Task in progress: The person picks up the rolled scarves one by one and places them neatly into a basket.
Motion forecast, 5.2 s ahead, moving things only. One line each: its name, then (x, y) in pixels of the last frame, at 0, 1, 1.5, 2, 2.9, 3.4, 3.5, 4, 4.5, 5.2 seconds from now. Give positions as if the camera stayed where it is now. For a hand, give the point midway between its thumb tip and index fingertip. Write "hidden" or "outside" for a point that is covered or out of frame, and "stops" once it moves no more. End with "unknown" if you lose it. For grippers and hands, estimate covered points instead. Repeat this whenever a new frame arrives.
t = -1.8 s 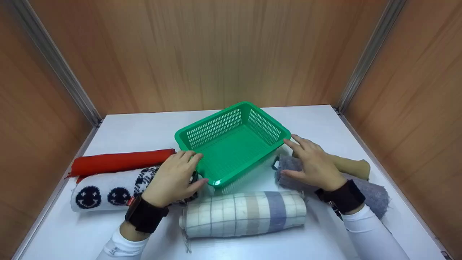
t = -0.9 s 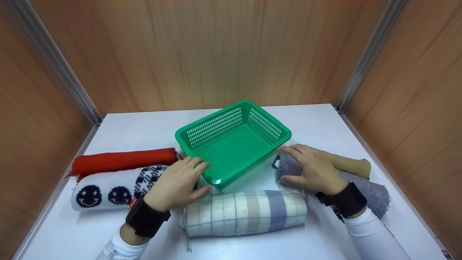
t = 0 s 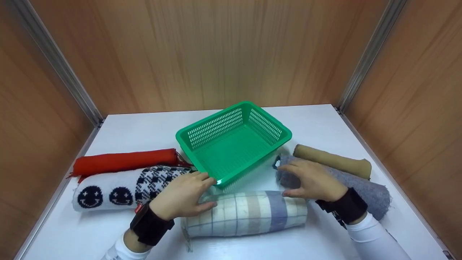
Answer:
left hand: (211, 197) (215, 208) (217, 213) (218, 215) (219, 216) (216, 216) (215, 216) (213, 214) (215, 213) (216, 210)
right hand: (277, 182) (270, 196) (269, 203) (269, 208) (270, 210) (268, 210) (268, 210) (267, 211) (271, 207) (273, 202)

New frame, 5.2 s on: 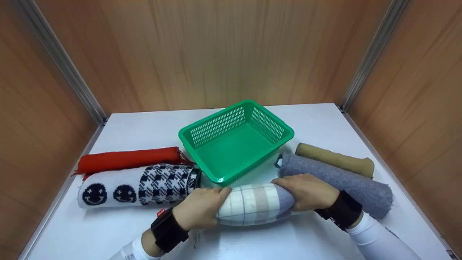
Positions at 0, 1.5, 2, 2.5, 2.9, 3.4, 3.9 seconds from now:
rolled cream plaid scarf: (251, 204) (251, 194) (252, 191) (253, 183) (252, 178) (252, 172) (252, 165)
left hand: (218, 208) (218, 199) (216, 195) (217, 188) (218, 184) (219, 178) (220, 172)
right hand: (275, 200) (279, 187) (278, 183) (280, 175) (279, 171) (279, 165) (280, 158)

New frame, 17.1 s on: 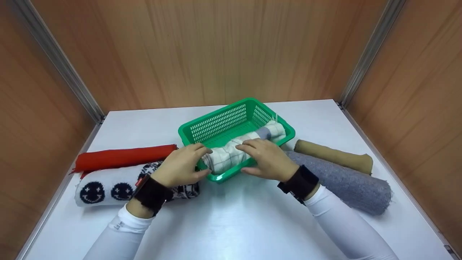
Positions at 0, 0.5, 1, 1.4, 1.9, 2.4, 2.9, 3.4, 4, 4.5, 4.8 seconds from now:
left hand: (208, 163) (201, 164) (194, 166) (189, 169) (181, 173) (173, 174) (162, 177) (153, 180) (147, 183) (140, 185) (135, 185)
right hand: (235, 159) (231, 165) (226, 169) (223, 172) (220, 176) (216, 179) (210, 183) (205, 186) (196, 192) (190, 194) (187, 195)

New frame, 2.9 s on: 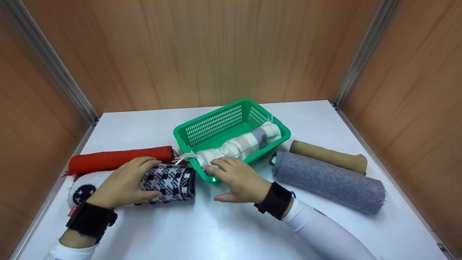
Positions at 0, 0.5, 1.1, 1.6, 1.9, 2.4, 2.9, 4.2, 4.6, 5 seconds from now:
left hand: (157, 179) (148, 182) (141, 185) (135, 187) (130, 188) (121, 189) (118, 190) (109, 193) stops
right hand: (206, 185) (200, 188) (191, 194) (186, 196) (182, 197) (179, 198) (174, 199) (163, 199) (163, 196) (164, 192)

